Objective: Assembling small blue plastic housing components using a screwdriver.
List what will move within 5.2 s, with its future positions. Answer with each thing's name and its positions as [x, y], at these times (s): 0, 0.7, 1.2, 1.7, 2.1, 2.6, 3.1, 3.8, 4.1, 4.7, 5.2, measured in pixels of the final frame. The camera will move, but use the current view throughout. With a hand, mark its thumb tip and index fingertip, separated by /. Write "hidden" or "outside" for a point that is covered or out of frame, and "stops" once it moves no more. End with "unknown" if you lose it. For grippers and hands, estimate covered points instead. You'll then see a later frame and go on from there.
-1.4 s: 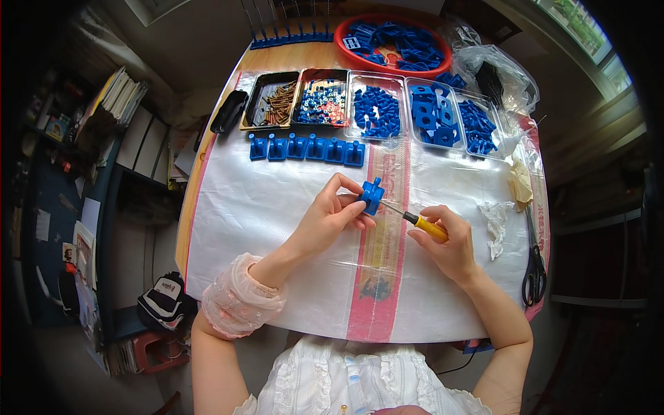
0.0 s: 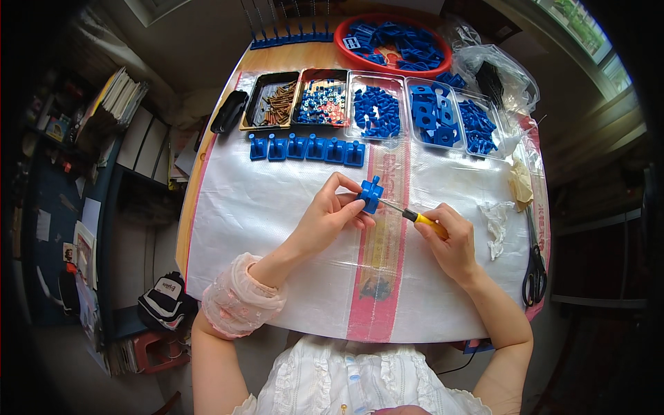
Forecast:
left hand: [361, 202]/[360, 192] [362, 202]/[360, 194] [362, 203]/[361, 193] [362, 203]/[360, 193] [362, 202]/[361, 193] [362, 202]/[360, 194] [363, 201]/[361, 195] [362, 204]/[360, 195] [362, 204]/[360, 195] [364, 207]/[373, 178] [366, 204]/[375, 179]

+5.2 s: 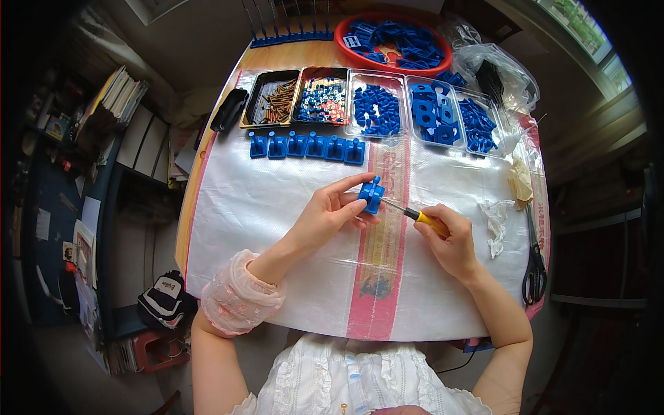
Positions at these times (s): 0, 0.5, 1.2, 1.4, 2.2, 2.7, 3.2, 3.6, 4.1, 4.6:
left hand: [367, 202]/[375, 177] [367, 204]/[375, 184] [369, 200]/[379, 194] [366, 200]/[374, 188] [357, 191]/[366, 179] [355, 188]/[370, 184] [357, 186]/[375, 185] [358, 186]/[375, 188] [361, 189]/[377, 189] [358, 188]/[370, 184]

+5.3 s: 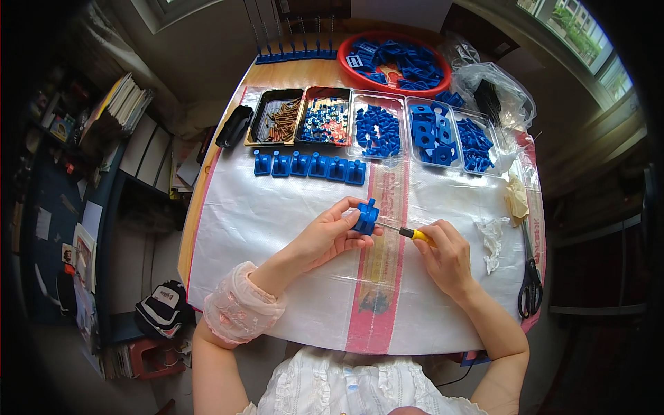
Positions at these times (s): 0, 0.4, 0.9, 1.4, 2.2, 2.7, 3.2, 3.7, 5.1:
left hand: [357, 209]/[370, 205] [359, 210]/[375, 208] [360, 209]/[375, 207] [359, 208]/[375, 205] [358, 208]/[375, 207] [361, 211]/[377, 208] [361, 210]/[378, 211] [361, 211]/[378, 211] [359, 210]/[382, 215]

